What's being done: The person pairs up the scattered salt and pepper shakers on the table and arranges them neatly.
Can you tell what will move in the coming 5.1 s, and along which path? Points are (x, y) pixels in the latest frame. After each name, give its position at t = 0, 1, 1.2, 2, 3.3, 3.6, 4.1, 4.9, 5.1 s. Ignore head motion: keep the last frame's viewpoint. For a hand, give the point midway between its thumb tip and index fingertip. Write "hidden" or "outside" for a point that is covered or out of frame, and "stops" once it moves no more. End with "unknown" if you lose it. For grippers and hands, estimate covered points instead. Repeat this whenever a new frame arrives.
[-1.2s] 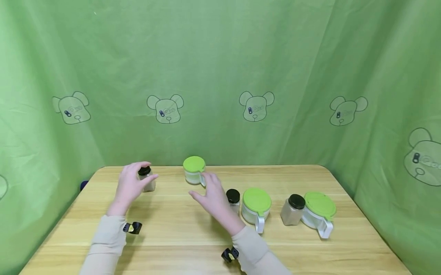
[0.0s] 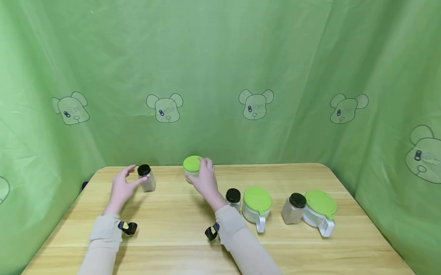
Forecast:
glass shaker with black lid: (146, 178) (146, 177) (147, 177) (146, 179) (147, 179) (148, 179) (151, 179) (155, 180) (157, 181)
seasoning pot with green lid: (194, 169) (194, 168) (194, 168) (193, 168) (193, 169) (193, 168) (193, 171) (195, 176) (194, 178)
left hand: (153, 170) (158, 172) (157, 173) (157, 174) (157, 173) (158, 173) (162, 173) (166, 175) (168, 176)
right hand: (204, 165) (206, 162) (206, 161) (205, 164) (205, 165) (205, 164) (204, 166) (205, 172) (205, 174)

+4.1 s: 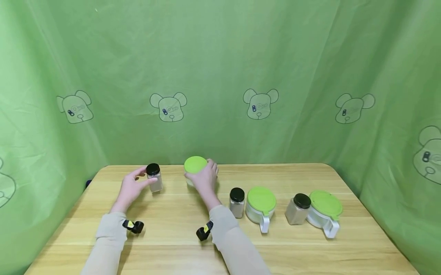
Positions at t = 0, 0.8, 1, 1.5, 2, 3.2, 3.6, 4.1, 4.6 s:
glass shaker with black lid: (154, 178) (159, 179) (161, 180) (164, 184) (168, 187) (169, 191) (169, 192) (171, 193) (172, 196)
seasoning pot with green lid: (196, 170) (199, 176) (198, 178) (197, 182) (197, 186) (196, 195) stops
left hand: (165, 172) (170, 174) (171, 175) (175, 178) (179, 181) (180, 185) (180, 185) (181, 187) (183, 190)
right hand: (208, 166) (209, 171) (208, 174) (208, 177) (208, 182) (207, 192) stops

